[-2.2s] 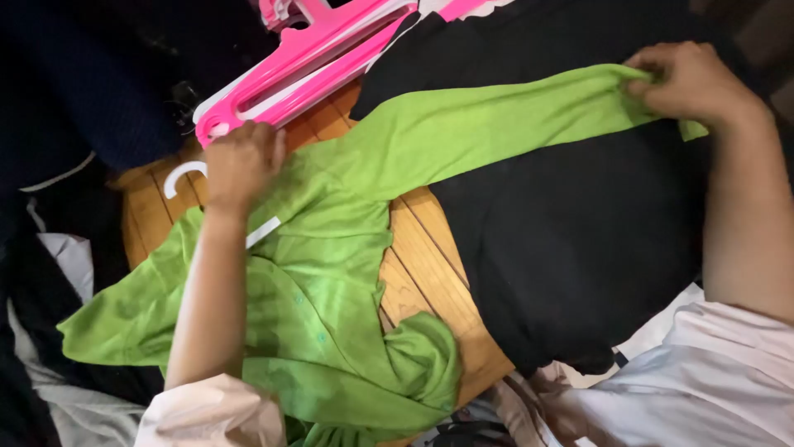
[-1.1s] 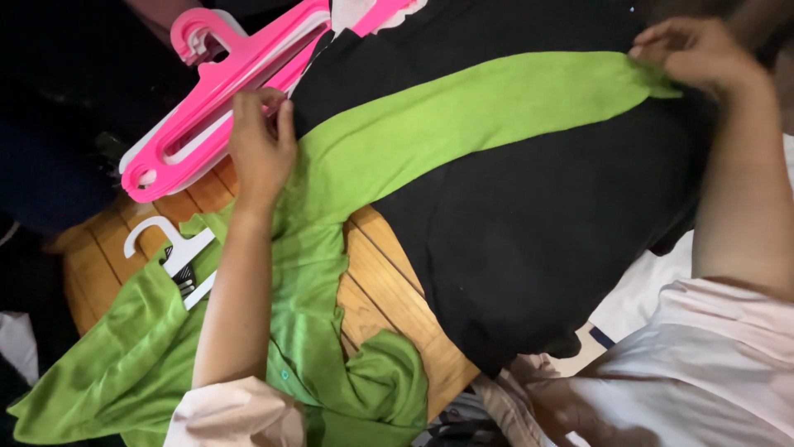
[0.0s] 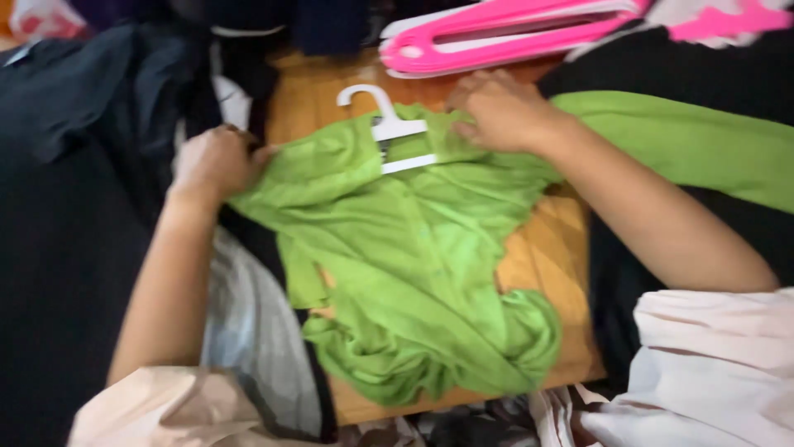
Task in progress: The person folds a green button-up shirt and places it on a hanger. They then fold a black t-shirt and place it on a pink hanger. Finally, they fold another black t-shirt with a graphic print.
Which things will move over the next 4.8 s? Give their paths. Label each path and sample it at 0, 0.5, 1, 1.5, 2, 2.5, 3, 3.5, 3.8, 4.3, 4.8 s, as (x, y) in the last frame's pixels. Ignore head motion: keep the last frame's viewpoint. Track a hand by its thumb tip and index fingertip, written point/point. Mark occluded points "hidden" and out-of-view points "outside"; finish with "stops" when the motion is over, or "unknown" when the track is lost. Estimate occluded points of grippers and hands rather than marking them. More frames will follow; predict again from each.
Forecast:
green button-up shirt: (422, 242) (396, 226) (404, 208) (388, 225) (365, 228) (320, 250) (342, 232) (342, 229) (367, 188) (352, 260) (418, 225)
white plastic hanger: (396, 128) (396, 128) (483, 60) (425, 63) (413, 108) stops
left hand: (279, 149)/(254, 152) (285, 140)/(271, 127) (265, 187)/(258, 191) outside (28, 311)/(2, 321) outside outside outside outside (175, 166)/(122, 138) (266, 180)/(267, 141)
right hand: (456, 129)/(449, 111) (280, 150)/(282, 132) (351, 55)/(341, 29) (309, 98)/(327, 85) (237, 148)/(239, 140) (90, 162)/(102, 157) (109, 172)/(118, 164) (101, 161)/(91, 146) (132, 243)/(129, 229) (197, 145)/(145, 125) (527, 54)/(526, 43)

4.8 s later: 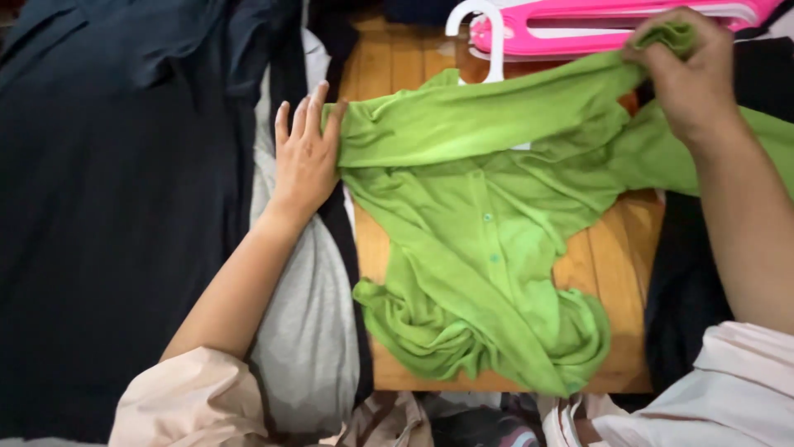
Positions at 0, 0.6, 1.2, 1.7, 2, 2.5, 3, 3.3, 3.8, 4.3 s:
green button-up shirt: (478, 211) (484, 217) (481, 212) (479, 222) (481, 221) (487, 242) (447, 200) (451, 206) (541, 232) (477, 221)
left hand: (333, 141)/(342, 102) (449, 175)/(453, 146) (455, 168)/(457, 163) (406, 129)/(411, 122) (399, 148)/(386, 123) (648, 182)/(668, 157) (784, 194)/outside outside (740, 114)/outside (311, 61)/(329, 48)
right hand: (632, 49)/(636, 37) (608, 103)/(591, 110) (580, 65)/(569, 77) (432, 139)/(436, 116) (502, 152)/(501, 131) (789, 157)/outside outside outside outside (579, 142)/(608, 145)

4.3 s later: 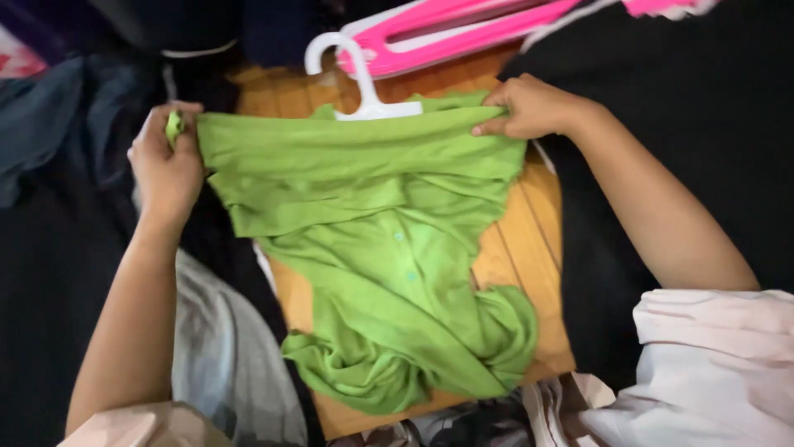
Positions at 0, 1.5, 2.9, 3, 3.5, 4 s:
green button-up shirt: (397, 236) (395, 227) (388, 217) (387, 218) (386, 204) (389, 207)
left hand: (183, 128)/(197, 111) (289, 227)/(258, 256) (294, 217)/(293, 225) (277, 191)/(286, 203) (213, 188)/(228, 199) (286, 255)/(297, 255)
right hand: (474, 134)/(501, 130) (506, 173)/(514, 168) (481, 169)/(483, 171) (489, 158)/(485, 157) (553, 93)/(540, 93) (502, 182)/(500, 183)

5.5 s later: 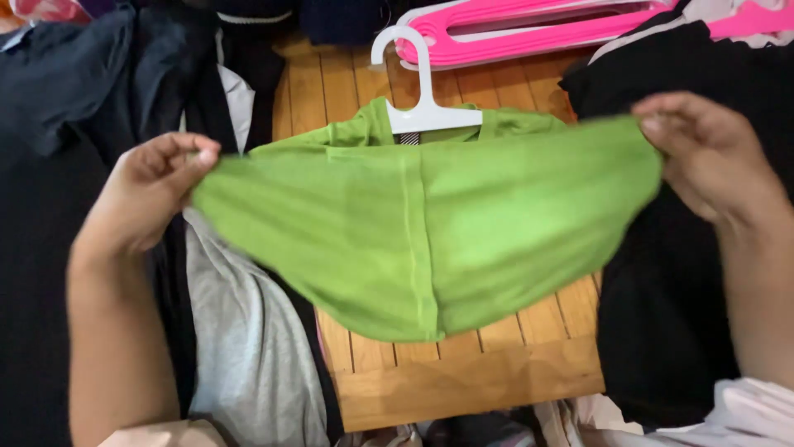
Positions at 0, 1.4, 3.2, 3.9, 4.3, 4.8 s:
green button-up shirt: (422, 217) (423, 186) (722, 135) (727, 116) outside outside
white plastic hanger: (429, 115) (446, 77) outside outside outside outside
left hand: (215, 157)/(216, 151) (292, 141)/(283, 128) (659, 26)/(636, 27) (658, 165)/(640, 181) (791, 246)/(725, 232) outside/(763, 397)
right hand: (644, 126)/(639, 116) (597, 133)/(586, 82) outside outside outside outside

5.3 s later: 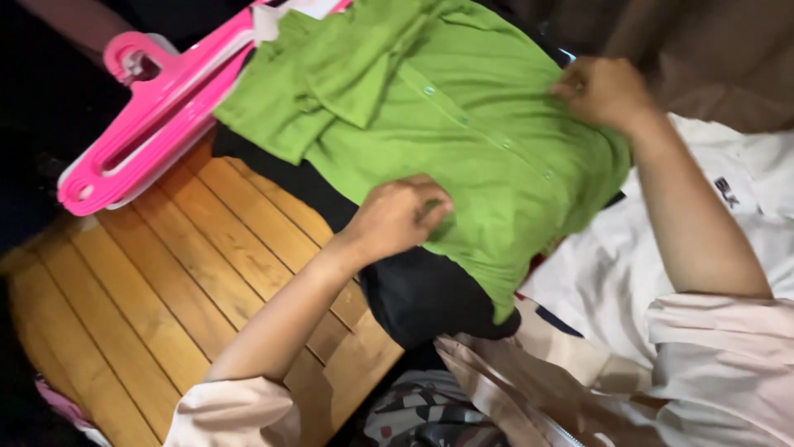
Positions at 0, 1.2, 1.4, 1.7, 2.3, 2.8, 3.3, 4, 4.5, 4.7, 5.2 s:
green button-up shirt: (447, 137) (402, 132) (411, 129) (421, 136) (428, 138) (437, 137) (415, 132) (417, 123) (418, 127) (409, 120) (419, 124)
left hand: (445, 209)/(449, 210) outside/(317, 1) outside (374, 60)/(364, 77) (355, 59)/(351, 29) (414, 58)/(415, 28) (354, 43)/(364, 13) (325, 25)/(327, 20) (260, 99)/(256, 108) (247, 87)/(245, 101) (285, 73)/(280, 79)
right hand: (553, 92)/(560, 87) (408, 9)/outside outside (450, 85)/(438, 41) (406, 72)/(408, 62) outside (420, 123)/(416, 115) outside (360, 60)/(369, 55) outside (371, 29)/(381, 1)

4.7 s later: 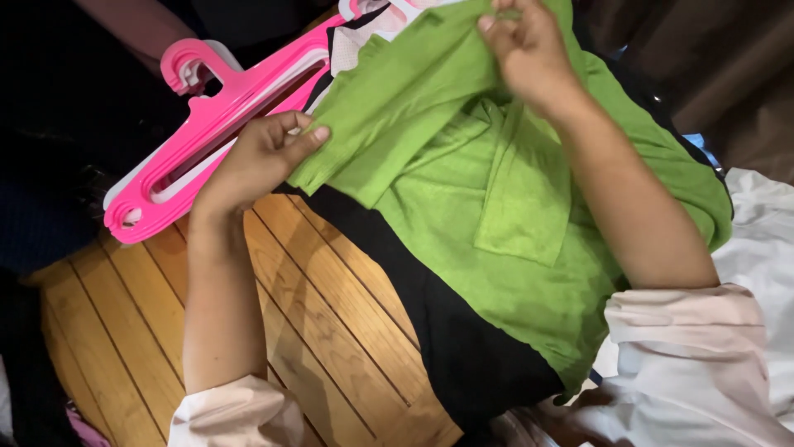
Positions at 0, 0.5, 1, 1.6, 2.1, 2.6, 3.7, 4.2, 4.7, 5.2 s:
green button-up shirt: (502, 186) (504, 184) (502, 182) (508, 185) (499, 173) (491, 174) (488, 176) (484, 178) (486, 170) (502, 175)
white plastic hanger: (409, 10) (409, 10) (409, 10) (409, 10) outside outside outside outside outside (370, 24)
left hand: (326, 134)/(321, 149) (364, 115)/(354, 116) (334, 73)/(338, 68) (394, 104)/(362, 78) (304, 70)/(305, 42) (407, 60)/(409, 49) (405, 50)/(385, 38) (367, 58)/(373, 42) (401, 66)/(402, 32) (522, 329)/(530, 269)
right hand: (482, 21)/(485, 12) (465, 73)/(479, 40) (487, 24)/(489, 15) (499, 58)/(496, 45) (439, 47)/(427, 34) (468, 10)/(456, 2) (488, 33)/(473, 25) (501, 35)/(472, 37) (514, 15)/(504, 11) (614, 108)/(622, 99)

